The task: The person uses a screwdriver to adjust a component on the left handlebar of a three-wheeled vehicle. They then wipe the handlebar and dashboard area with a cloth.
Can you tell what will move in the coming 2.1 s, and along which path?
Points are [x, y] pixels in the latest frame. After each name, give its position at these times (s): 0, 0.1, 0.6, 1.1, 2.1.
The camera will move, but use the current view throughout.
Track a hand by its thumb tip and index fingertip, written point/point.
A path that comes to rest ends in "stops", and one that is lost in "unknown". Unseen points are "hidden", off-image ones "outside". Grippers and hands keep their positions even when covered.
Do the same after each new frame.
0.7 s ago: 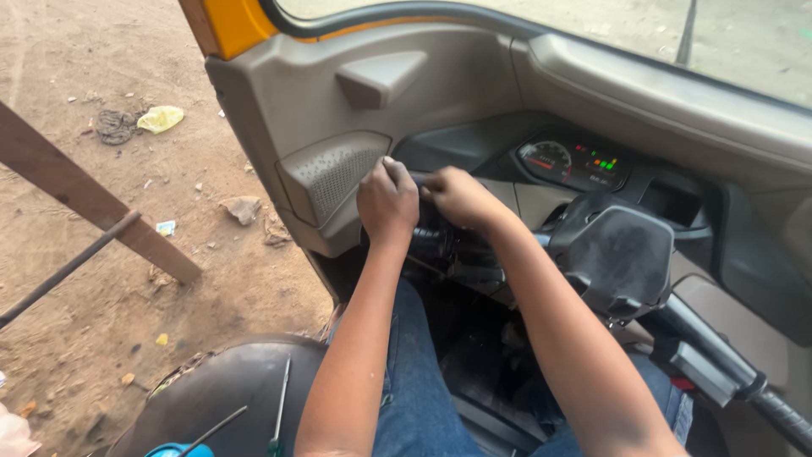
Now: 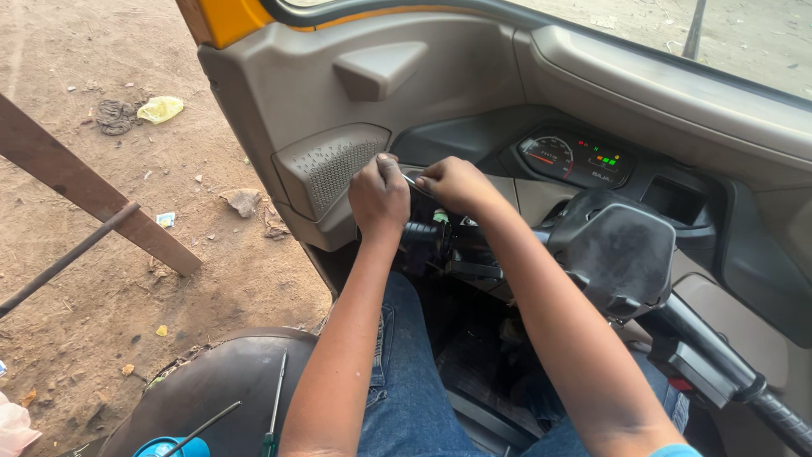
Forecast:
right hand: [416, 184]/[418, 180] [428, 194]/[426, 184] [417, 194]/[424, 187] [432, 208]/[438, 193] [432, 193]/[438, 198]

